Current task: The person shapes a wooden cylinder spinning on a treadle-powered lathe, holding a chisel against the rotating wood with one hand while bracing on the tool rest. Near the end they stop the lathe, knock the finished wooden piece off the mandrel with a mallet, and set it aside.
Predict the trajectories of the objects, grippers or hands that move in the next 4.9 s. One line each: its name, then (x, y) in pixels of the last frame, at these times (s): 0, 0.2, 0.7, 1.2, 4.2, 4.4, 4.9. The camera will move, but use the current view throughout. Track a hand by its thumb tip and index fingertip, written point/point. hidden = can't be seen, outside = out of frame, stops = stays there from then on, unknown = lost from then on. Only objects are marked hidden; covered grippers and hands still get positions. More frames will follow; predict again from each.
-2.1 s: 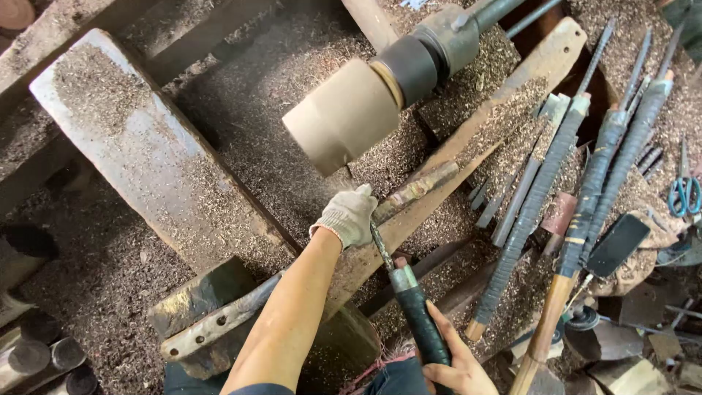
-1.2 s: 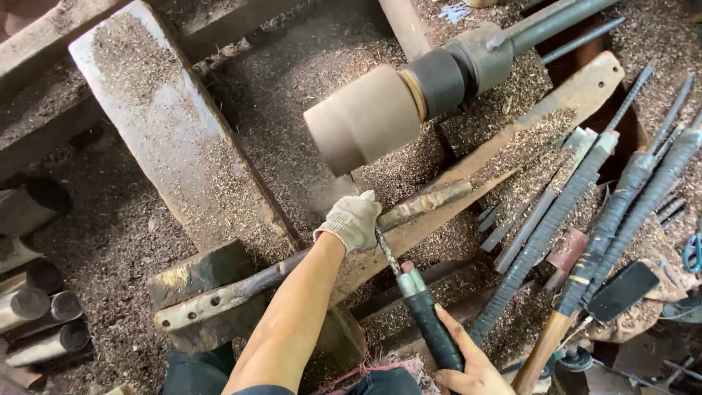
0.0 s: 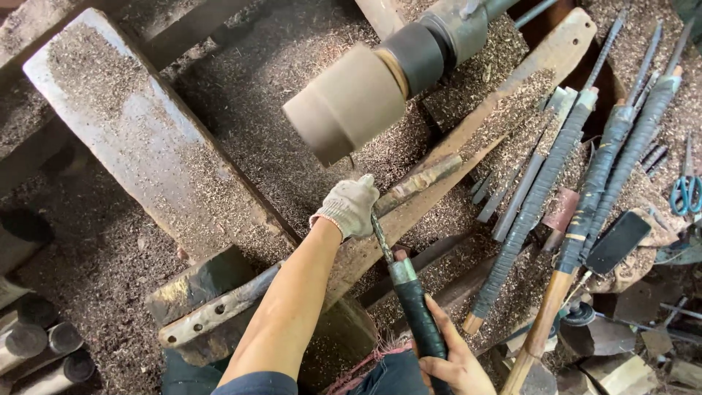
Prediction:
turning chisel with black-wrapped handle: (403, 273) (409, 270) (419, 257) (446, 266) (418, 254) (423, 248) (428, 242)
metal tool rest bar with holes: (272, 278) (272, 278) (272, 278) (297, 252) (310, 246) (306, 243) (306, 243)
left hand: (358, 223)/(364, 203) (355, 219)/(358, 210) (355, 221)/(357, 210) (356, 212)/(375, 166) (381, 187)/(381, 181) (387, 177)/(381, 178) (375, 193)/(382, 181)
right hand: (420, 366)/(425, 297) (434, 358)/(432, 288) (471, 341)/(444, 271) (484, 354)/(474, 284) (434, 329)/(438, 269) (466, 318)/(445, 271) (468, 323)/(449, 259)

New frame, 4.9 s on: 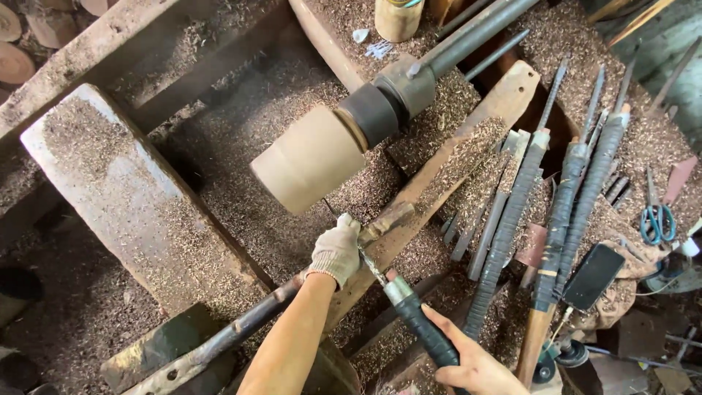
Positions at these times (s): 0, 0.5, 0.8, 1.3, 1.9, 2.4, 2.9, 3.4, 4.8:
right hand: (437, 377)/(420, 308) (405, 389)/(407, 321) (417, 391)/(411, 326) (431, 375)/(416, 309) (425, 389)/(415, 316) (416, 388)/(413, 317) (440, 376)/(421, 309) (436, 378)/(418, 309) (447, 369)/(426, 301)

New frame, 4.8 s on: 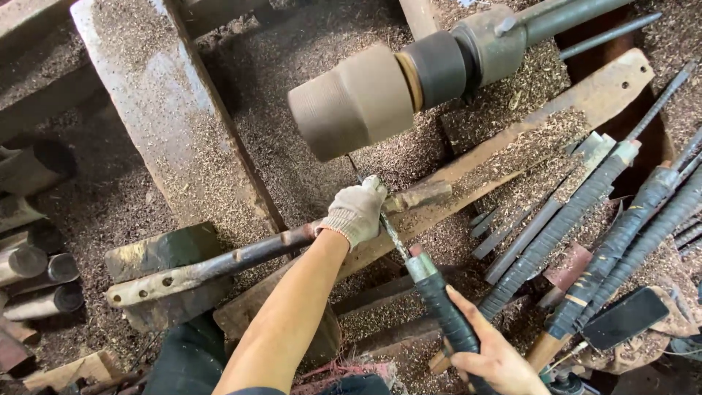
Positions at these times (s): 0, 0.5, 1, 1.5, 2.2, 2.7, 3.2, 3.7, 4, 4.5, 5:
turning chisel with black-wrapped handle: (421, 268) (402, 279) (412, 271) (424, 270) (432, 277) (425, 270) (426, 271) (439, 266) (432, 267) (418, 275) (430, 270)
metal tool rest bar with holes: (276, 246) (276, 246) (276, 246) (276, 246) (269, 244) (293, 237) (297, 242) stops
left hand: (379, 205)/(374, 190) (372, 213)/(378, 196) (368, 214)/(377, 197) (369, 218)/(382, 192) (343, 223)/(366, 191) (403, 193)/(405, 189) (380, 209)/(402, 186) (395, 198)/(396, 192) (384, 204)/(405, 183) stops
right hand: (450, 361)/(445, 287) (402, 379)/(420, 304) (435, 373)/(432, 300) (458, 355)/(456, 288) (437, 376)/(460, 305) (423, 374)/(445, 292) (438, 372)/(444, 299) (474, 362)/(463, 285) (459, 370)/(455, 290) (418, 373)/(433, 308) (446, 369)/(446, 301)

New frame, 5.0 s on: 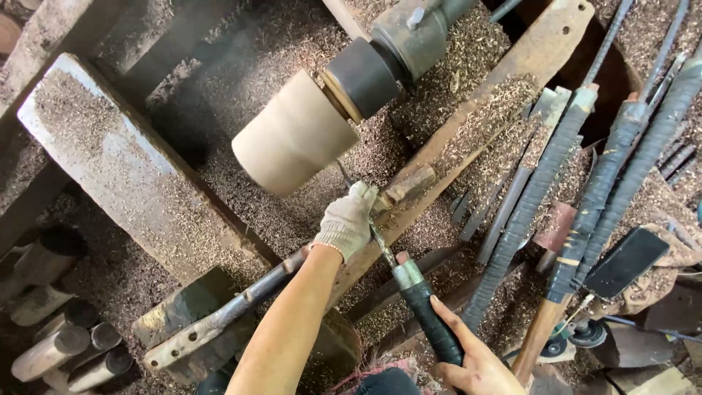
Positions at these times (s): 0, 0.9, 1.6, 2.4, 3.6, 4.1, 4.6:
left hand: (353, 223)/(374, 189) (353, 226)/(365, 202) (348, 226)/(362, 207) (354, 231)/(363, 210) (347, 229)/(368, 203) (355, 231)/(365, 212) (355, 232)/(364, 213)
right hand: (434, 372)/(429, 302) (432, 372)/(426, 302) (417, 378)/(418, 308) (465, 363)/(444, 289) (427, 381)/(425, 308) (461, 370)/(441, 298) (464, 368)/(445, 295)

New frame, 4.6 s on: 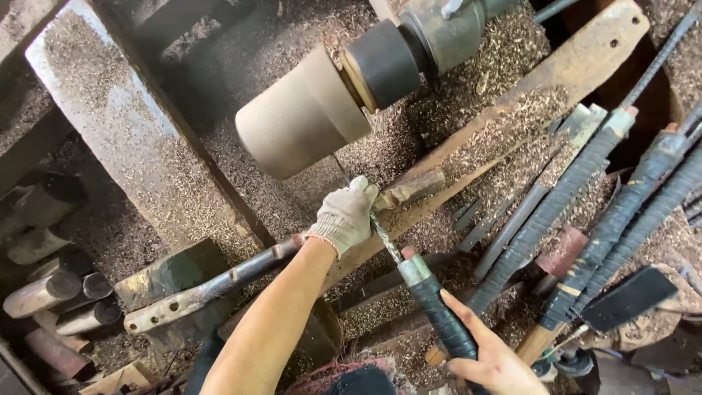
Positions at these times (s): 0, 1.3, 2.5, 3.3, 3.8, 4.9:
turning chisel with black-wrapped handle: (415, 271) (414, 269) (390, 267) (391, 269) (382, 273) (376, 275)
left hand: (355, 216)/(368, 197) (349, 221)/(364, 205) (356, 201)/(374, 184) (361, 200)/(379, 173) (361, 206)/(379, 180) (357, 208)/(381, 174)
right hand: (448, 368)/(440, 292) (453, 368)/(440, 291) (407, 369)/(408, 292) (414, 370)/(402, 304) (381, 379)/(383, 313) (372, 378)/(378, 317)

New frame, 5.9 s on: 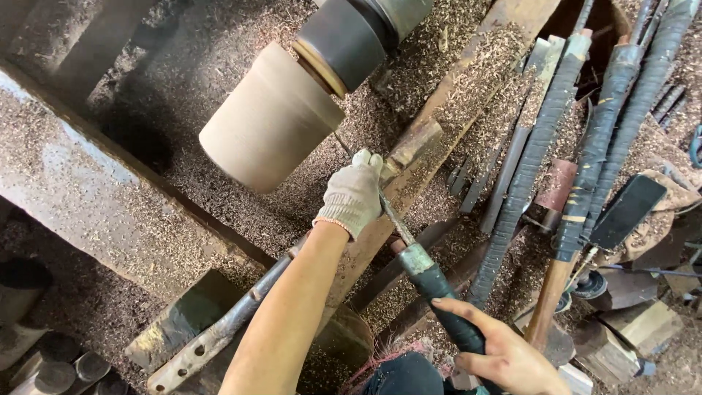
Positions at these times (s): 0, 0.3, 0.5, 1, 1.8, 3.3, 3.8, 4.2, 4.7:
turning chisel with black-wrapped handle: (415, 260) (407, 264) (405, 267) (424, 256) (408, 270) (409, 267) (406, 259) (400, 262) (400, 264)
left hand: (365, 190)/(375, 163) (364, 191)/(376, 159) (366, 197)/(377, 161) (367, 197)/(372, 170) (365, 198)/(378, 162) (367, 198)/(379, 156) (358, 204)/(371, 175) (360, 198)/(376, 165) (363, 194)/(378, 159)
right hand: (459, 364)/(434, 301) (439, 369)/(424, 308) (435, 371)/(420, 311) (485, 356)/(449, 298) (434, 373)/(424, 318) (437, 365)/(427, 310) (446, 364)/(422, 298) (425, 367)/(415, 307) (424, 365)/(415, 307)

